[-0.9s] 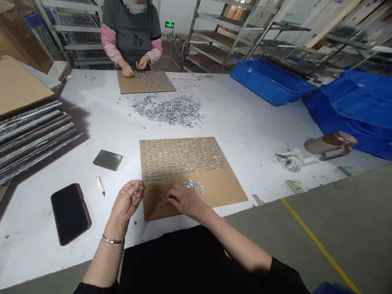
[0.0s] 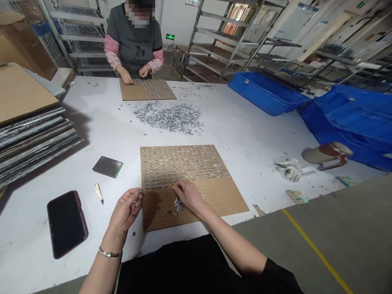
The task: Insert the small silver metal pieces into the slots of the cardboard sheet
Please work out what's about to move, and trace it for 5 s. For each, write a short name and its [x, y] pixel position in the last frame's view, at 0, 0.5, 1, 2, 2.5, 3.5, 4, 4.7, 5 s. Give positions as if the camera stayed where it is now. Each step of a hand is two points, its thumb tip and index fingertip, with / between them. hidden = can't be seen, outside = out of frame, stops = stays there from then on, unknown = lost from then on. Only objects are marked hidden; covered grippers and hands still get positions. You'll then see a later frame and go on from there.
handful of small silver metal pieces: [137, 198] [136, 199] [135, 199] [151, 196] [154, 186] [171, 192] [175, 189] [168, 186] [168, 185]
small silver metal piece: hidden hidden hidden [172, 203] [176, 182] hidden hidden hidden hidden
small silver metal piece: hidden hidden hidden hidden hidden [191, 195] [184, 182] [182, 180] [183, 177]
left hand: [140, 193]/[140, 193] [140, 192]/[140, 193] [139, 193]/[139, 193] [155, 190]/[152, 189] [156, 187]/[153, 186] [175, 191]/[171, 192] [176, 188]/[172, 189] [169, 186]/[165, 187] [168, 185]/[165, 186]
right hand: [174, 187]/[174, 191] [172, 183]/[172, 188] [169, 186]/[167, 187] [175, 204]/[171, 202] [178, 183]/[177, 187] [194, 197]/[192, 196] [186, 186]/[185, 189] [184, 182]/[181, 183] [184, 182]/[181, 182]

